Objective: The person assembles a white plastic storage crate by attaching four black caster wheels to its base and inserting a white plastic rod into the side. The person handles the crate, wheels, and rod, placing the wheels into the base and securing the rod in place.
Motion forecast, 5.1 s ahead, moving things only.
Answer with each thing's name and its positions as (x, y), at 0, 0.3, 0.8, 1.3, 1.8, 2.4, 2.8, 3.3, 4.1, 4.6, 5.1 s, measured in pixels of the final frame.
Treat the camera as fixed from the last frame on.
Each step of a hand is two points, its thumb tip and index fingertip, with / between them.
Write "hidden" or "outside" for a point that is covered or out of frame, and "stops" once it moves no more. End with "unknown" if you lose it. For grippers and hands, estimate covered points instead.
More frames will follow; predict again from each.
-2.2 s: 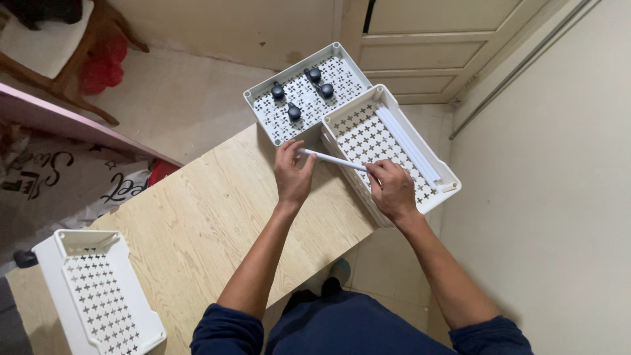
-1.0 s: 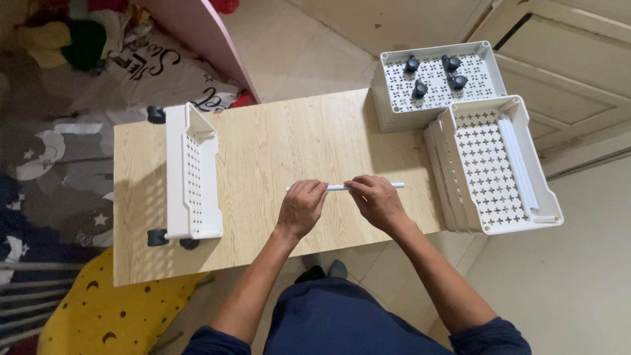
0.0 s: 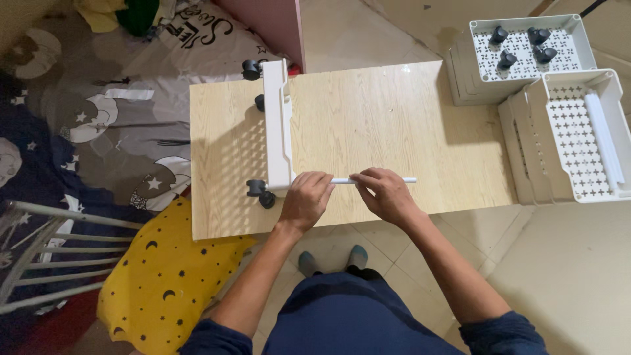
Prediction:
left hand: (333, 187)/(330, 176) (318, 185)/(312, 172) (284, 174)/(277, 159) stops
right hand: (359, 184)/(353, 178) (354, 183)/(348, 177) (359, 179)/(352, 174) (356, 183)/(350, 178) (353, 185)/(346, 182) (344, 182)/(341, 177) (341, 182)/(337, 181) (334, 186)/(330, 174) (323, 183)/(322, 182) (335, 186)/(334, 177) (334, 184)/(333, 178)

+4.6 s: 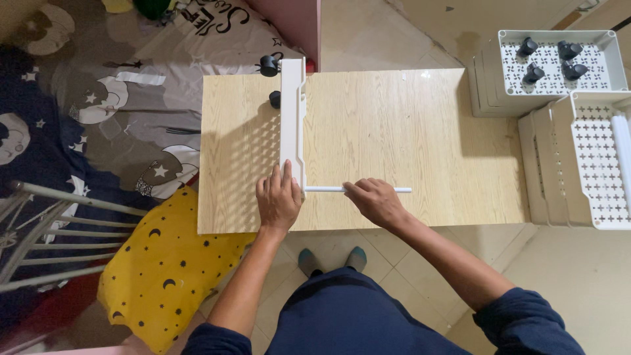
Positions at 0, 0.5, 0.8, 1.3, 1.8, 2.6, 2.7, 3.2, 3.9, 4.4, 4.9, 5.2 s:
white plastic rod: (358, 189) (358, 186) (359, 185) (362, 186) (378, 174) (395, 141) (397, 136) (402, 118) (400, 80) (401, 71) (401, 48) (400, 44)
white plastic crate with black caster wheels: (292, 129) (292, 129) (293, 125) (296, 127) (304, 134) (310, 148) (312, 146) (315, 142) (315, 133) (315, 125) (320, 109) (319, 104)
left hand: (293, 179)/(286, 161) (296, 179)/(287, 160) (303, 191)/(287, 160) (309, 199)/(292, 161) (316, 193)/(301, 154) (325, 164)/(303, 131) (326, 160)/(302, 129) (326, 130)/(305, 110) (326, 192)/(306, 156) (320, 180)/(309, 145) (321, 164)/(311, 124) (320, 155)/(309, 114)
right hand: (346, 194)/(346, 184) (345, 192)/(344, 185) (346, 191)/(345, 184) (350, 192)/(349, 186) (365, 182)/(364, 176) (374, 151)/(367, 143) (375, 147)/(368, 139) (361, 130)/(354, 119) (358, 92)/(350, 85) (342, 114)/(345, 106) (332, 104)/(323, 104) (332, 95)/(322, 96)

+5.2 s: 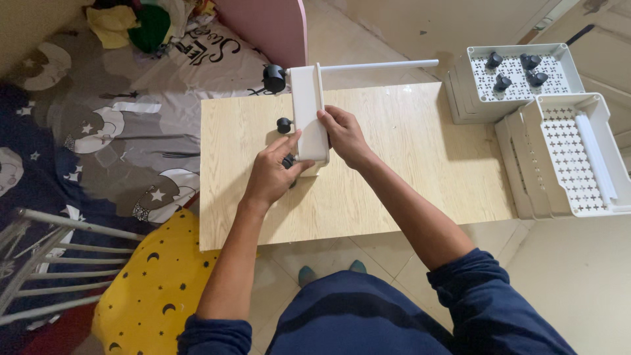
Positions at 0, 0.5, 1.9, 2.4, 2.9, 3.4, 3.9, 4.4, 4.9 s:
left hand: (314, 166)/(301, 129) (307, 151)/(295, 123) (300, 159)/(295, 137) (301, 158)/(293, 140) (331, 192)/(327, 176) (409, 206)/(405, 186) (487, 191)/(492, 173) (523, 165)/(534, 153) (563, 151)/(569, 143)
right hand: (321, 111)/(312, 113) (318, 99)/(311, 103) (323, 111)/(312, 123) (331, 117)/(320, 124) (374, 157)/(376, 142) (447, 186)/(458, 168) (519, 195)/(534, 181) (562, 184)/(579, 177) (590, 173)/(605, 163)

